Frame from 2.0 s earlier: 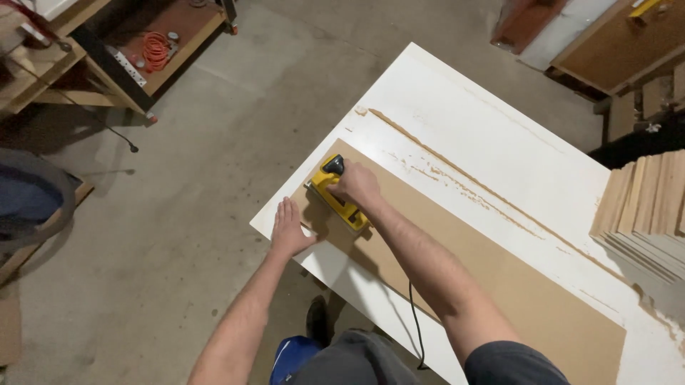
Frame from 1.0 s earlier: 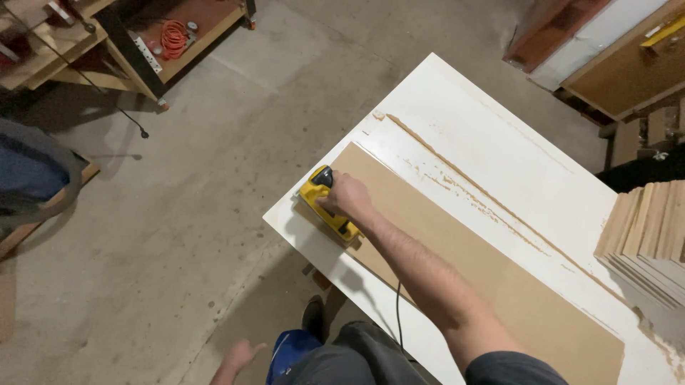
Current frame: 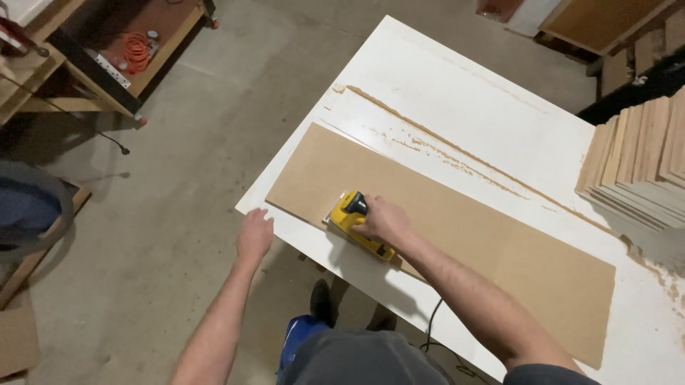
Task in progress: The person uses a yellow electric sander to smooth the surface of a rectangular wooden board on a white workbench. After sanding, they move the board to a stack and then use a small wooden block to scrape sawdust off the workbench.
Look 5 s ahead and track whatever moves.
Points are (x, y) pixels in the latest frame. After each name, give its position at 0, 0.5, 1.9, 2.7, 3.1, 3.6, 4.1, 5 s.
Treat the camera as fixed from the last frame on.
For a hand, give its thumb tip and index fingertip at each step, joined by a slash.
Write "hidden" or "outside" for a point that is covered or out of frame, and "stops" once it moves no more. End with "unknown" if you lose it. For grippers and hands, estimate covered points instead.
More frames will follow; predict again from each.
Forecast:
yellow electric sander: (359, 226) (458, 287) (385, 243) (535, 314) (452, 267) (352, 215) (349, 183) (557, 286)
left hand: (269, 218)/(265, 211) (300, 206)/(279, 183) (322, 211)/(283, 184) (320, 217)/(281, 182) (315, 216)/(282, 182) (288, 193)/(278, 187) (317, 220)/(281, 190) (315, 221)/(278, 188)
right hand: (349, 231)/(366, 206) (463, 306)/(469, 273) (380, 257)/(391, 228) (541, 333)/(550, 305) (450, 285)/(454, 254) (347, 218)/(351, 200) (338, 185)/(353, 164) (552, 290)/(569, 274)

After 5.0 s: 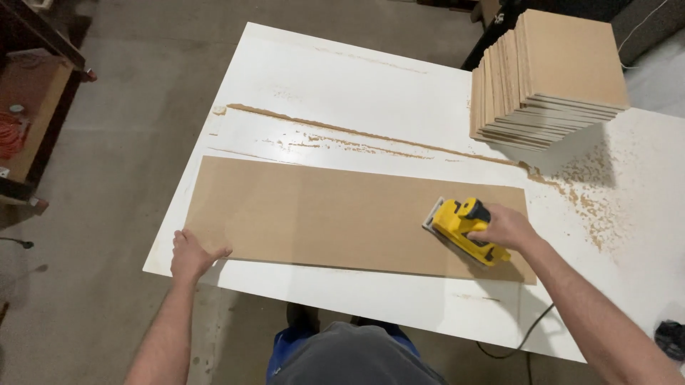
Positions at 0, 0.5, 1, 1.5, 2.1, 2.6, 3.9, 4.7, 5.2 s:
yellow electric sander: (468, 231) (372, 250) (256, 241) (208, 244) (368, 255) (502, 255) (240, 227) (341, 180) (468, 222)
left hand: (232, 251)/(185, 232) (216, 232)/(188, 230) (180, 230)/(180, 226) (127, 267)/(128, 262) (265, 244)/(217, 219) (258, 253)/(214, 217) (253, 275)/(234, 263) (263, 276)/(231, 256) (258, 271)/(225, 254)
right hand: (463, 236)/(476, 216) (374, 268)/(371, 236) (248, 254)/(249, 225) (193, 253)/(197, 225) (367, 272)/(370, 238) (505, 263)/(507, 241) (222, 235)/(232, 207) (331, 180)/(349, 152) (470, 219)/(494, 194)

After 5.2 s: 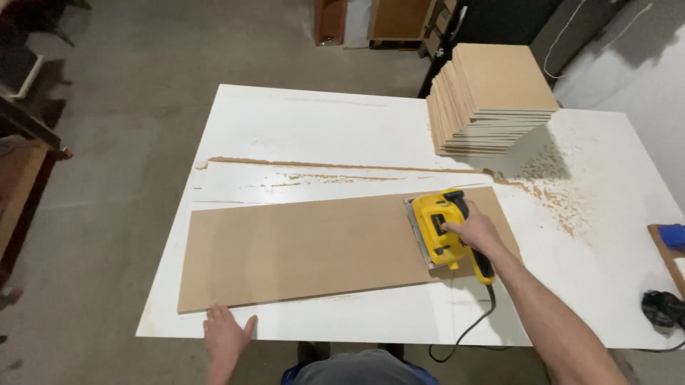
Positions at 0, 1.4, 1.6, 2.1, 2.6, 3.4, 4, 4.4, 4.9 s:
yellow electric sander: (444, 230) (569, 251) stops
long rectangular wooden board: (348, 246) (360, 243) (354, 243) (342, 261) (344, 295) (351, 313) (347, 295) (341, 223) (333, 258)
left hand: (254, 316)/(218, 305) (369, 297)/(375, 301) (363, 288)/(363, 302) (362, 306)/(370, 311) (349, 339)/(355, 336) (345, 358)/(362, 360) (342, 338)/(353, 335) (296, 241)/(311, 248) (307, 209)/(326, 194)
right hand: (445, 226)/(460, 200) (364, 205)/(364, 207) (351, 202)/(355, 204) (342, 213)/(350, 217) (347, 236)/(350, 242) (348, 257)/(351, 259) (342, 256)/(362, 252) (376, 197)/(390, 184) (403, 306)/(409, 309)

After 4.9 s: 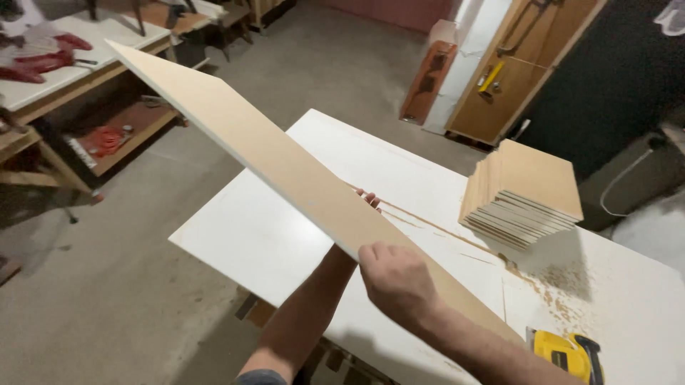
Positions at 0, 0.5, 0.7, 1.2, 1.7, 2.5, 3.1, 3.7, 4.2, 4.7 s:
long rectangular wooden board: (332, 203) (209, 239) (80, 279) outside outside outside outside outside outside outside
left hand: (332, 199)/(352, 200) (96, 256)/(146, 233) outside outside unknown
right hand: (366, 257)/(369, 263) (230, 277)/(260, 268) (77, 301)/(121, 289) outside outside unknown

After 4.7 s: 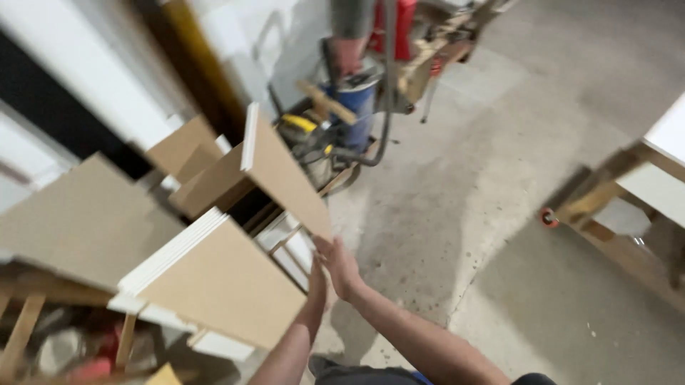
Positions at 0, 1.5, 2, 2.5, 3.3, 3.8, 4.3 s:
left hand: (331, 249)/(336, 245) (585, 268)/(567, 268) (600, 339)/(573, 336) (683, 296)/(666, 294) outside outside outside
right hand: (337, 238)/(318, 236) outside unknown

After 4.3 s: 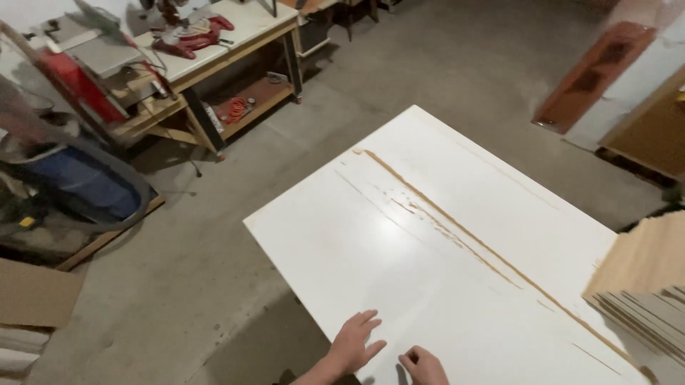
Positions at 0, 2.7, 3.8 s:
right hand: (400, 356)/(408, 363) (459, 111)/(455, 116) (625, 165)/(616, 167)

